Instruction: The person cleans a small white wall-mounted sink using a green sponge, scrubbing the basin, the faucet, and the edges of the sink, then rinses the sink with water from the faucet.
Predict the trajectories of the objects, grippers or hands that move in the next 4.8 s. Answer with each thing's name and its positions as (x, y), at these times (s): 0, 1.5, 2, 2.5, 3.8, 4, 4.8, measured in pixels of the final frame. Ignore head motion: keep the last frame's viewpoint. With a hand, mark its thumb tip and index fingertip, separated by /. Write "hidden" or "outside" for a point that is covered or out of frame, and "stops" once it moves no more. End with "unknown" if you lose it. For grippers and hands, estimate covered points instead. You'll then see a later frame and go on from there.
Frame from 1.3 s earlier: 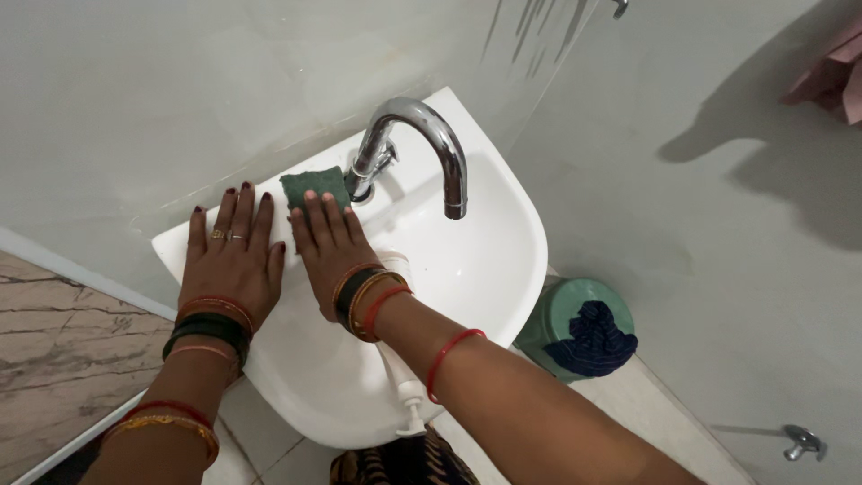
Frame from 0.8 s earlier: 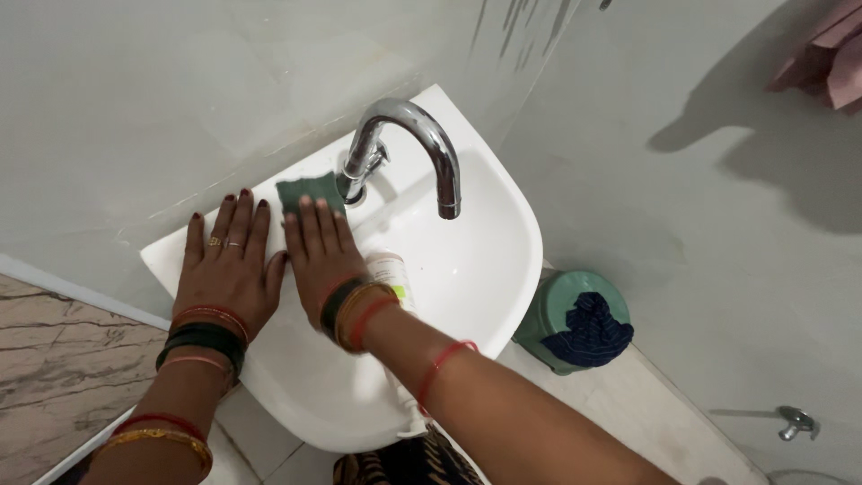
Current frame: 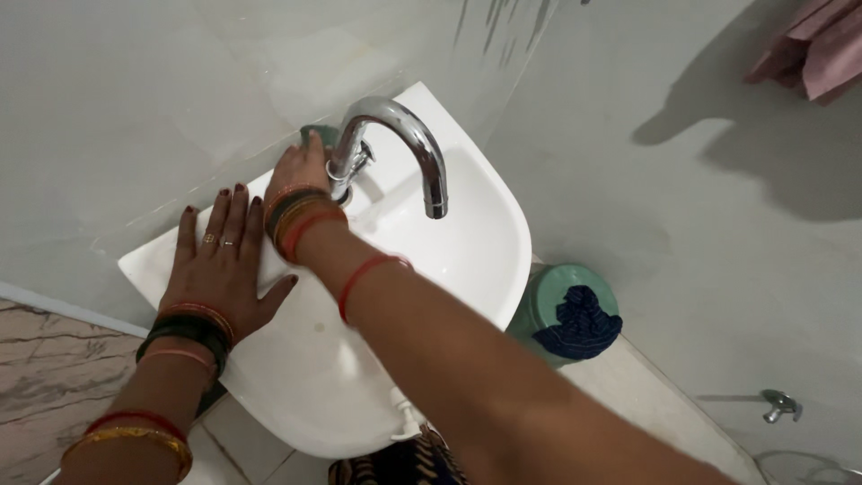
green scouring sponge: (318, 139) (330, 205) (311, 198) (243, 192) (250, 238) (298, 266) (390, 303)
left hand: (297, 271)/(260, 189) (292, 263)/(304, 213) (285, 261)/(256, 198) (266, 273)/(213, 213) (270, 311)/(218, 249) (296, 311)/(276, 258) (370, 369)/(345, 314)
right hand: (280, 208)/(285, 156) (320, 263)/(312, 213) (305, 244)/(299, 203) (249, 263)/(221, 209) (258, 304)/(233, 255) (295, 321)/(286, 274) (402, 356)/(382, 307)

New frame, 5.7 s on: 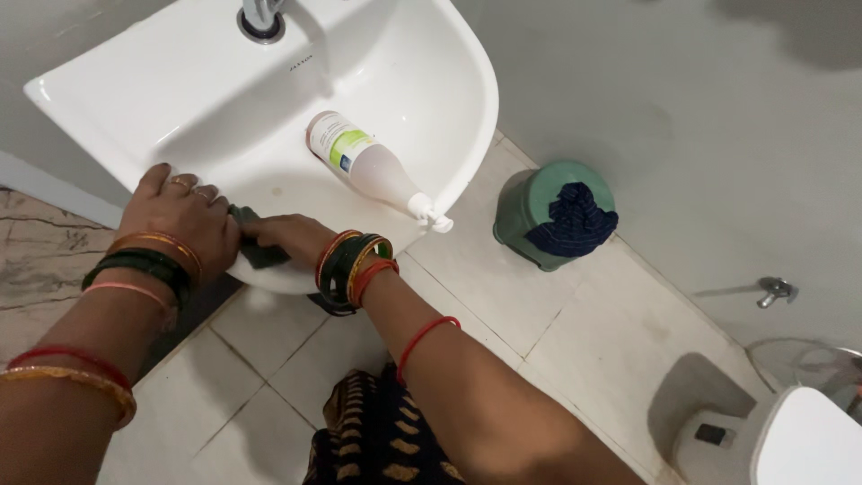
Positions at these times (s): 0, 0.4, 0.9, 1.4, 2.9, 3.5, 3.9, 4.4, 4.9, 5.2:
green scouring sponge: (256, 237) (259, 229) (263, 220) (267, 210) (394, 194) (409, 167) (418, 171) (346, 221) (230, 229) (193, 195)
pump soap bottle with green and white label: (369, 163) (369, 163) (369, 163) (369, 163) (382, 158) (368, 141) (383, 148) stops
left hand: (233, 221)/(214, 206) (247, 207)/(248, 169) (255, 197)/(255, 151) (245, 216)/(231, 219) (341, 245)/(329, 227) (379, 230)/(363, 203) (374, 233)/(367, 208) (324, 247)/(314, 225) (207, 221)/(191, 202) (181, 203)/(172, 154)
right hand: (266, 251)/(240, 241) (254, 227)/(243, 206) (264, 225)/(242, 195) (292, 248)/(265, 232) (394, 236)/(385, 215) (402, 214)/(398, 177) (402, 228)/(398, 190) (342, 288)/(331, 231) (253, 271)/(229, 221) (201, 249)/(189, 185)

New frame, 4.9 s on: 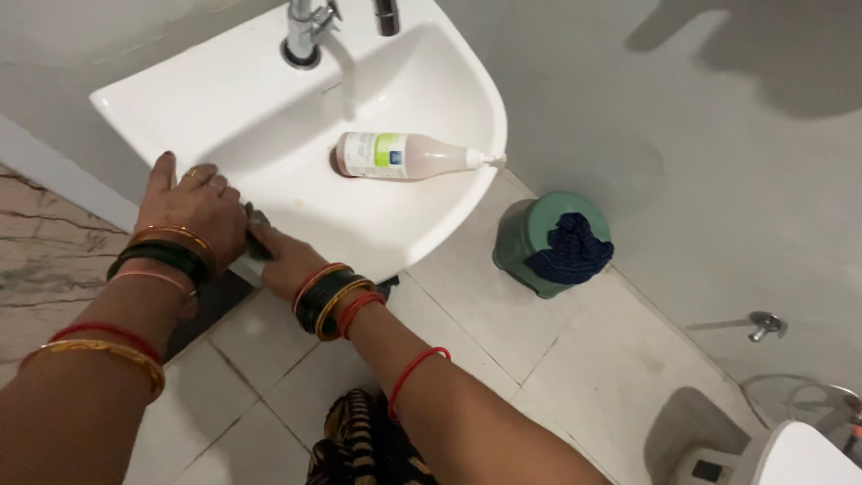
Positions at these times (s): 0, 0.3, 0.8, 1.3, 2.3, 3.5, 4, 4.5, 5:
green scouring sponge: (256, 232) (227, 197) (228, 149) (216, 54) (231, 69) (224, 38) (225, 41) (222, 34) (218, 46)
left hand: (238, 220)/(224, 204) (217, 202)/(213, 158) (196, 123)/(199, 86) (172, 117)/(177, 74) (228, 147)/(178, 65) (232, 155)/(190, 63) (238, 156)/(189, 67) (236, 156)/(187, 62) (235, 163)/(184, 66)
right hand: (274, 271)/(254, 225) (230, 247)/(223, 189) (235, 142)/(222, 121) (246, 162)/(198, 68) (262, 180)/(216, 92) (248, 166)/(208, 60) (254, 170)/(208, 65) (240, 167)/(202, 56) (245, 176)/(202, 69)

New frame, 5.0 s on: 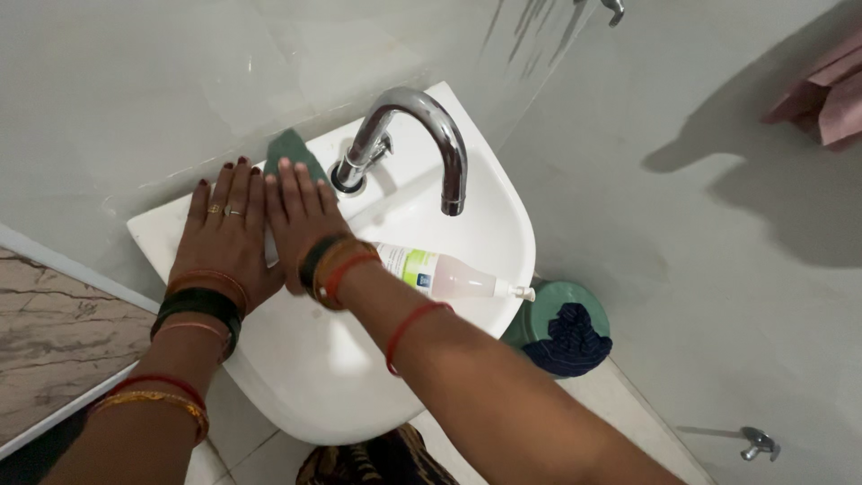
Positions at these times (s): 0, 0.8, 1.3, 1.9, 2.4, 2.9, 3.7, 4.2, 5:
green scouring sponge: (292, 158) (300, 188) (323, 186) (322, 177) (307, 198) (281, 191) (260, 187) (311, 179) (310, 166)
left hand: (289, 258)/(259, 173) (289, 248)/(257, 171) (293, 253)/(258, 171) (287, 256)/(275, 185) (289, 252)/(270, 185) (285, 265)/(238, 202) (288, 266)/(208, 210) (273, 271)/(225, 212) (259, 271)/(237, 214)
right hand: (296, 271)/(275, 177) (305, 297)/(284, 209) (281, 254)/(291, 189) (278, 246)/(286, 180) (313, 314)/(289, 214) (315, 301)/(271, 209) (294, 271)/(252, 200) (303, 255)/(283, 197) (305, 257)/(282, 186)

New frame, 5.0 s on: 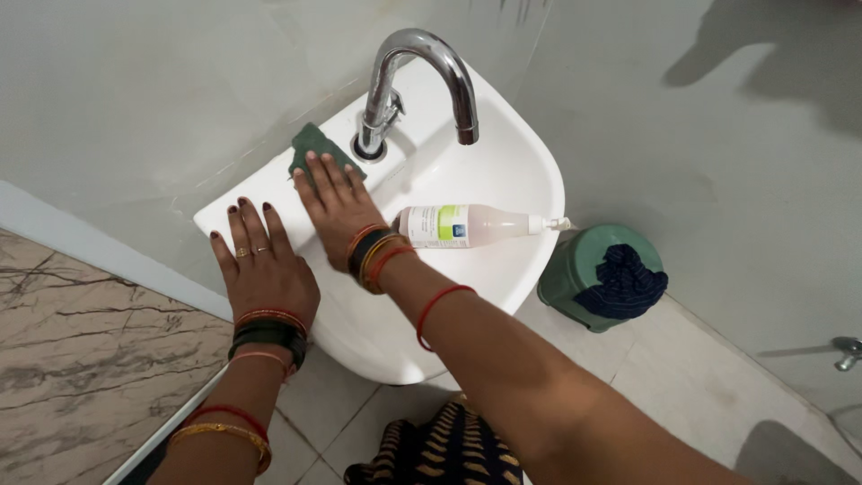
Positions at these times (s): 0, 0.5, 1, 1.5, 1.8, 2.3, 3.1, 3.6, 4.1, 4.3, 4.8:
green scouring sponge: (319, 152) (287, 169) (307, 146) (327, 146) (308, 162) (307, 163) (326, 169) (332, 175) (336, 173) (298, 187) (313, 139)
left hand: (292, 257)/(262, 207) (301, 256)/(262, 201) (295, 258)/(264, 202) (294, 264)/(263, 209) (290, 264)/(259, 209) (293, 266)/(260, 210) (318, 255)/(303, 183) (325, 250)/(312, 176) (305, 257)/(303, 183) (285, 263)/(268, 189) (300, 243)/(245, 192)
right hand: (331, 239)/(298, 175) (323, 252)/(286, 178) (337, 229)/(288, 166) (344, 232)/(307, 162) (340, 250)/(289, 183) (329, 262)/(287, 186) (330, 222)/(314, 187) (343, 208)/(334, 197) (340, 196)/(326, 185) (305, 229)/(291, 213) (308, 175)/(289, 151)

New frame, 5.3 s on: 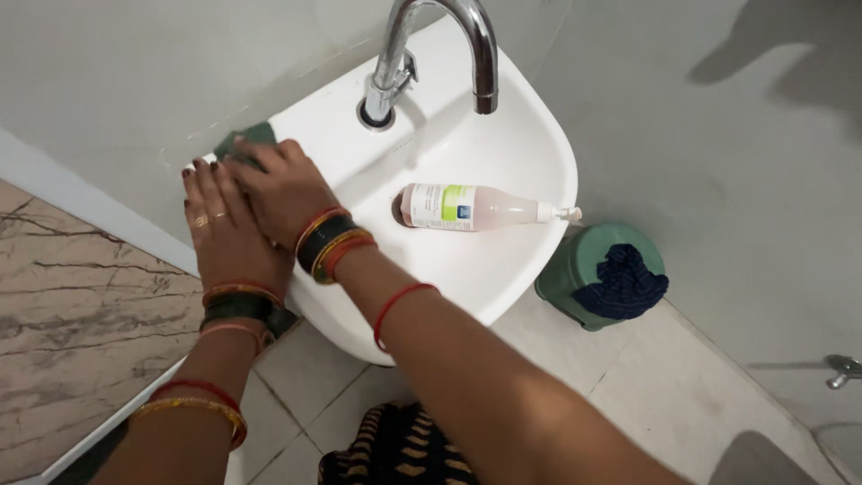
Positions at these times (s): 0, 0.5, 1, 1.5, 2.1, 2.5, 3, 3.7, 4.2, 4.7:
green scouring sponge: (248, 144) (311, 252) (421, 261) (398, 255) (410, 271) (418, 269) (444, 265) (346, 284) (350, 230) (362, 223)
left hand: (285, 213)/(215, 162) (329, 282)/(301, 225) (439, 320)/(404, 261) (421, 330)/(385, 265) (399, 292)/(389, 281) (389, 302)/(381, 277) (370, 293)/(344, 284) (333, 287)/(319, 287) (326, 243)/(328, 236) (324, 246)/(330, 229)
right hand: (249, 188)/(235, 160) (308, 259)/(304, 238) (421, 286)/(415, 253) (392, 281)/(389, 267) (429, 287)/(423, 286) (428, 280)/(428, 277) (436, 283)/(441, 258) (355, 304)/(342, 291) (335, 267)/(317, 239) (355, 260)/(337, 223)

